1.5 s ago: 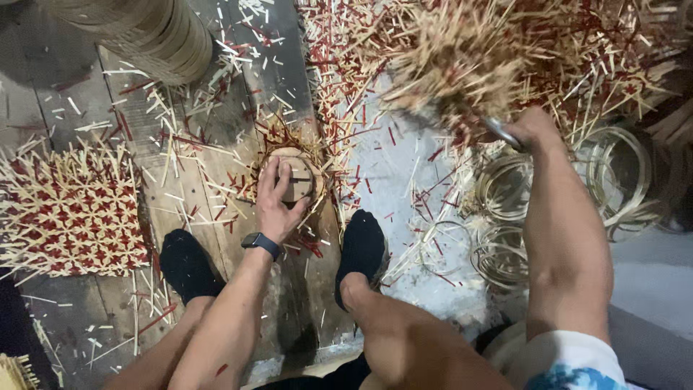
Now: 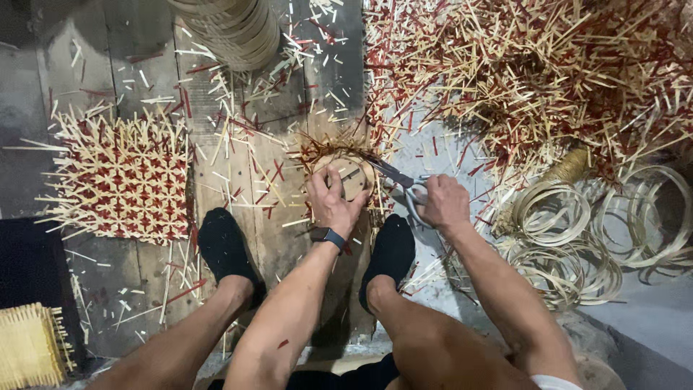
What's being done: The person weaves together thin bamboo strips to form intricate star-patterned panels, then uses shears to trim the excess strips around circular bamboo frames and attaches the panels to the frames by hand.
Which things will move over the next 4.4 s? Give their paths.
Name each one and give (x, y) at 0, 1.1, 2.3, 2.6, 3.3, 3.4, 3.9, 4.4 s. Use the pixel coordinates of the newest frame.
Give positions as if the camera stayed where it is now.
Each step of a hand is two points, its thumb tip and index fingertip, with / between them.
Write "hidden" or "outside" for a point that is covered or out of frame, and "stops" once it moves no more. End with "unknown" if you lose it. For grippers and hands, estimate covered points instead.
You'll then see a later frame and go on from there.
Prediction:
large metal shears: (403, 182) (383, 173) (390, 177) (386, 176) (390, 181) (384, 184) (446, 173) (460, 168)
round wooden mold with handle: (344, 179) (344, 187) (340, 189) (340, 191) (335, 191) (337, 193) (335, 193) (348, 201)
small round woven bamboo basket: (343, 180) (343, 189) (339, 192) (339, 193) (334, 192) (336, 194) (335, 195) (348, 201)
red and cream woven offcut: (341, 146) (375, 162) (405, 173) (387, 159) (386, 165) (382, 166) (446, 117) hidden
left hand: (363, 195)/(333, 165) (358, 205)/(339, 166) (356, 212)/(348, 176) (349, 217)/(358, 181) (352, 206)/(330, 174) (352, 210)/(340, 175) (349, 211)/(336, 174) (349, 169)/(341, 163)
right hand: (413, 192)/(430, 184) (408, 184)/(415, 168) (422, 192)/(432, 184) (410, 189)/(414, 175) (409, 201)/(429, 182) (402, 204)/(421, 178) (445, 160)/(455, 167) (372, 190)/(375, 185)

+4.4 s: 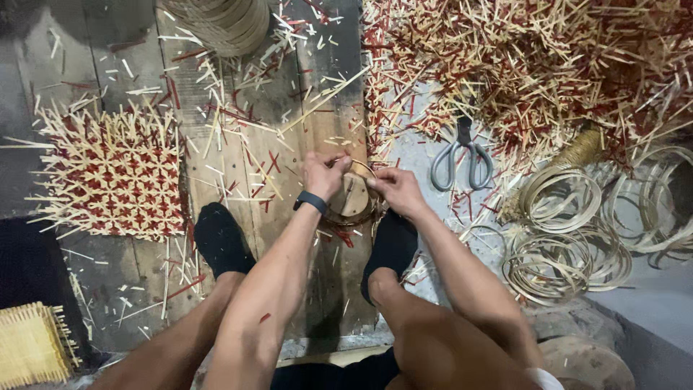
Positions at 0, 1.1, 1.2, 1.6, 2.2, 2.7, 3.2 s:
round wooden mold with handle: (349, 193) (343, 181) (341, 181) (337, 181) (357, 191) (377, 210) (374, 210)
small round woven bamboo basket: (349, 193) (343, 185) (340, 185) (336, 183) (347, 188) (311, 179) (320, 152)
left hand: (348, 160)/(340, 155) (312, 185)/(315, 179) (318, 197)/(323, 190) (320, 196)/(323, 187) (341, 177)/(340, 163) (280, 154)/(278, 154) (314, 200)/(327, 180)
right hand: (372, 181)/(375, 176) (376, 192)/(374, 193) (371, 195)/(371, 197) (366, 193)/(370, 192) (348, 207)/(369, 185) (386, 220)/(385, 204) (373, 224)/(384, 202)

